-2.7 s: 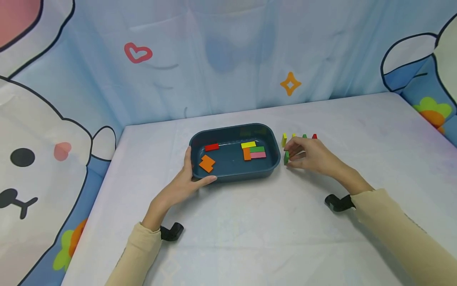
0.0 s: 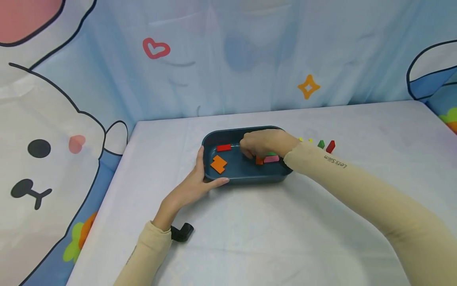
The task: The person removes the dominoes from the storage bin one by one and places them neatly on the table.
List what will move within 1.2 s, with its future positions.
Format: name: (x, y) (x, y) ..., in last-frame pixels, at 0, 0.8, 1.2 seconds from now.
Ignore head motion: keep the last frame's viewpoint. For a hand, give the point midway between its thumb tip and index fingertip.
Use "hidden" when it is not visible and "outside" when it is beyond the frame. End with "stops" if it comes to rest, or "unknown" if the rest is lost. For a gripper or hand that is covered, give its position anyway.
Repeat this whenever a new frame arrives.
orange domino: (259, 160) (250, 161) (244, 148)
right hand: (267, 160) (262, 162) (257, 154)

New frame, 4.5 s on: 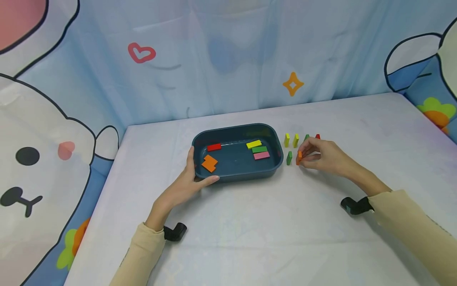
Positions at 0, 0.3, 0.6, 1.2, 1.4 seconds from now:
right hand: (312, 159) (312, 158) (322, 159) (315, 135) (292, 114)

